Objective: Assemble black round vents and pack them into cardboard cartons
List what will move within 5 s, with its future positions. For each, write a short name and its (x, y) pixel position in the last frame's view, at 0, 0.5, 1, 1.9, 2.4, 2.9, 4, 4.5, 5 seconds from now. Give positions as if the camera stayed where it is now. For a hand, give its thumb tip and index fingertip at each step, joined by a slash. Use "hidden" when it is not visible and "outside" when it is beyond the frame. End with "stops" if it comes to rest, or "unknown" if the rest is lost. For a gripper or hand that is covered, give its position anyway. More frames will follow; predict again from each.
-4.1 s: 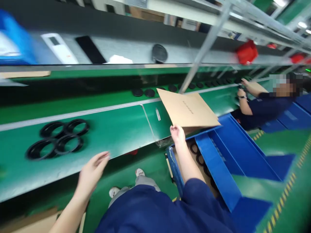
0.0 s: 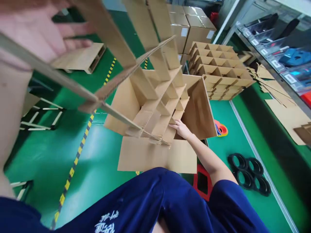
cardboard divider grid: (141, 84) (145, 116) (155, 119) (175, 126) stops
right hand: (175, 127)/(168, 126) (181, 124)/(181, 124) (179, 128)/(180, 127) (169, 134)/(167, 133) (209, 180)/(207, 175) outside unknown

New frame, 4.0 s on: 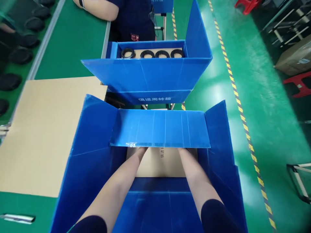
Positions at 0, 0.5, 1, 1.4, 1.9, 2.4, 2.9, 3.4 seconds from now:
black vent ring housing: hidden (134, 167) outside outside outside stops
black vent ring housing: hidden (149, 185) outside outside outside outside stops
black vent ring housing: hidden (181, 155) (105, 231) outside outside stops
black vent ring housing: hidden (178, 169) (128, 218) outside outside stops

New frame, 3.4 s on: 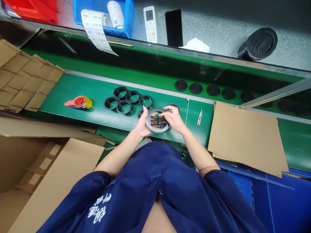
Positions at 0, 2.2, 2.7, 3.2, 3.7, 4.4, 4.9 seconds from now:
black louvered vent cover: (158, 120) (172, 106) stops
black louvered vent cover: (181, 85) (171, 79) (150, 96) (155, 111) (158, 118) (167, 122) (166, 122)
left hand: (144, 106)/(162, 111) (139, 105)/(141, 107) (139, 90)/(151, 89) (144, 102)/(158, 104) (146, 107)/(160, 111) (143, 119)/(149, 123) (136, 121)/(139, 124)
right hand: (165, 115)/(159, 116) (172, 75)/(173, 79) (158, 98)/(159, 105) (163, 107)/(157, 108) (164, 118)/(159, 112) (160, 126)/(166, 114) (181, 92)/(183, 92)

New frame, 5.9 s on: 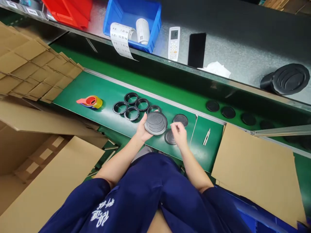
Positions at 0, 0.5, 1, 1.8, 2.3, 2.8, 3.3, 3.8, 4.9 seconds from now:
black louvered vent cover: (156, 123) (157, 137) (149, 139) (148, 128) stops
black louvered vent cover: (212, 106) (212, 106) (212, 106) (212, 106) (212, 106) (184, 100) (142, 124) (150, 129) (153, 111)
left hand: (146, 114)/(157, 112) (142, 124)/(161, 125) (139, 127)/(154, 131) (123, 134)/(131, 136) (122, 131)/(126, 132) (134, 124)/(135, 122) (130, 115)/(143, 114) (138, 118)/(153, 119) (126, 116)/(135, 119)
right hand: (168, 127)/(165, 129) (168, 131)/(157, 130) (148, 150)/(147, 136) (140, 131)/(147, 119) (190, 101)/(191, 102) (184, 99)/(183, 102) (150, 121)/(147, 123) (157, 123)/(150, 124) (147, 119)/(152, 106)

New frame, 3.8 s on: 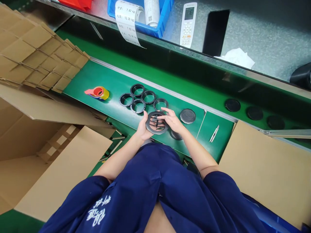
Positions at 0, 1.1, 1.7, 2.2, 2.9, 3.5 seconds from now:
black louvered vent cover: (157, 122) (160, 104) (166, 104) stops
black louvered vent cover: (232, 105) (232, 105) (232, 105) (201, 109) (144, 116) (140, 118)
left hand: (145, 111)/(161, 113) (132, 108)/(142, 111) (130, 111)/(137, 111) (147, 112)/(149, 110) (130, 107)/(142, 106) (124, 111)/(138, 110)
right hand: (164, 117)/(157, 118) (153, 112)/(158, 98) (179, 92)/(183, 88) unknown

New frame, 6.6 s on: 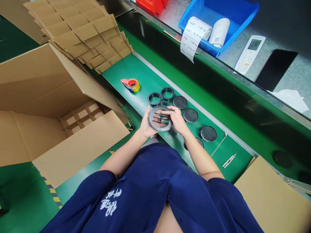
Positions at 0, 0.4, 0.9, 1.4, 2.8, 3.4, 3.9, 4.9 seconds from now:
black vent ring housing: (164, 105) (164, 105) (164, 105) (164, 105) hidden hidden (115, 122) hidden
black louvered vent cover: (180, 102) (180, 102) (180, 102) (180, 102) (180, 102) (179, 104) (145, 104) (83, 117)
black louvered vent cover: (160, 118) (157, 118) (158, 116) (156, 120) (162, 109) (159, 112) (118, 118) (70, 123)
left hand: (149, 106)/(163, 111) (147, 107)/(161, 111) (150, 105)/(163, 109) (150, 111)/(161, 115) (161, 110)/(157, 102) (166, 119)/(170, 108) (124, 128)/(115, 110) (74, 121)/(71, 118)
right hand: (172, 113)/(162, 112) (170, 109)/(160, 112) (172, 108)/(161, 111) (156, 128)/(155, 119) (172, 98)/(180, 89) (172, 105)/(179, 95) (140, 112)/(142, 96) (80, 121)/(79, 114)

